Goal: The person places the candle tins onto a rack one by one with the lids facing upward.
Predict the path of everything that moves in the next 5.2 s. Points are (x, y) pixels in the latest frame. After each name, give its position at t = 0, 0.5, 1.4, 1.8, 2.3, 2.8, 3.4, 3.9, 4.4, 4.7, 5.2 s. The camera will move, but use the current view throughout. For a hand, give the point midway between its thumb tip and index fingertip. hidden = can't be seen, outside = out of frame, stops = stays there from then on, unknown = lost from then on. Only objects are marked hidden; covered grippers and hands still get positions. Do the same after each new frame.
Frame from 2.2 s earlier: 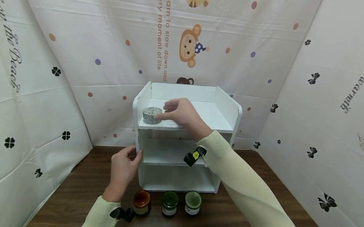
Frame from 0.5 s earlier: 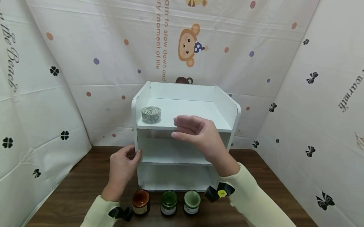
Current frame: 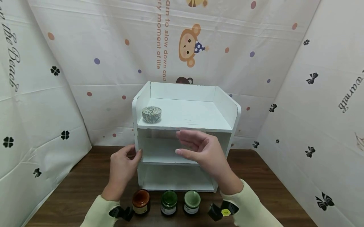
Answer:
right hand: (179, 143) (183, 158) (192, 175) (194, 183) (194, 193) (195, 196) (195, 197) (193, 200) stops

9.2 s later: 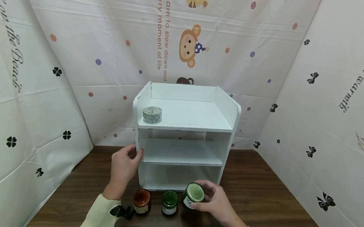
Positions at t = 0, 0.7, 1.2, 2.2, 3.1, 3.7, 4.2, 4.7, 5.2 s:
green glass candle jar with pale wax, black lid and white label: (193, 196) (193, 195) (192, 195) (191, 194) (189, 195) (189, 194) (191, 191) (191, 190) (192, 188)

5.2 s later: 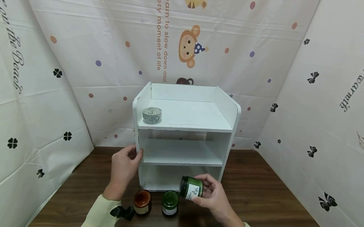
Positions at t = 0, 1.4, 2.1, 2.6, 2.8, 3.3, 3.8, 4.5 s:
green glass candle jar with pale wax, black lid and white label: (192, 189) (192, 186) (192, 184) (192, 183) (192, 182) (191, 182) (190, 181) (188, 178)
right hand: (194, 190) (194, 189) (193, 186) (193, 185) (192, 185) (192, 183) (190, 183) (188, 180)

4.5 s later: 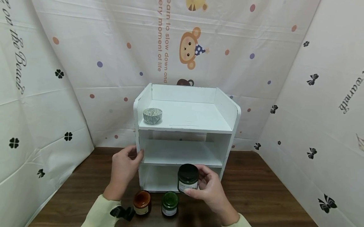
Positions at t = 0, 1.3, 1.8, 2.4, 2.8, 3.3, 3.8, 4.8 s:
green glass candle jar with pale wax, black lid and white label: (188, 178) (186, 165) (185, 160) (183, 155) (183, 150) (183, 143) (182, 136) (180, 124)
right hand: (188, 180) (186, 166) (185, 160) (183, 154) (183, 150) (182, 143) (182, 136) (179, 124)

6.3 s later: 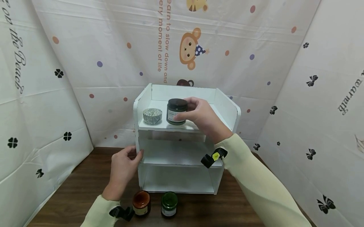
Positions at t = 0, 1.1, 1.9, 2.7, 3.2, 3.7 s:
right hand: (176, 110) (175, 112) (175, 114) (179, 111) (185, 114) (189, 122)

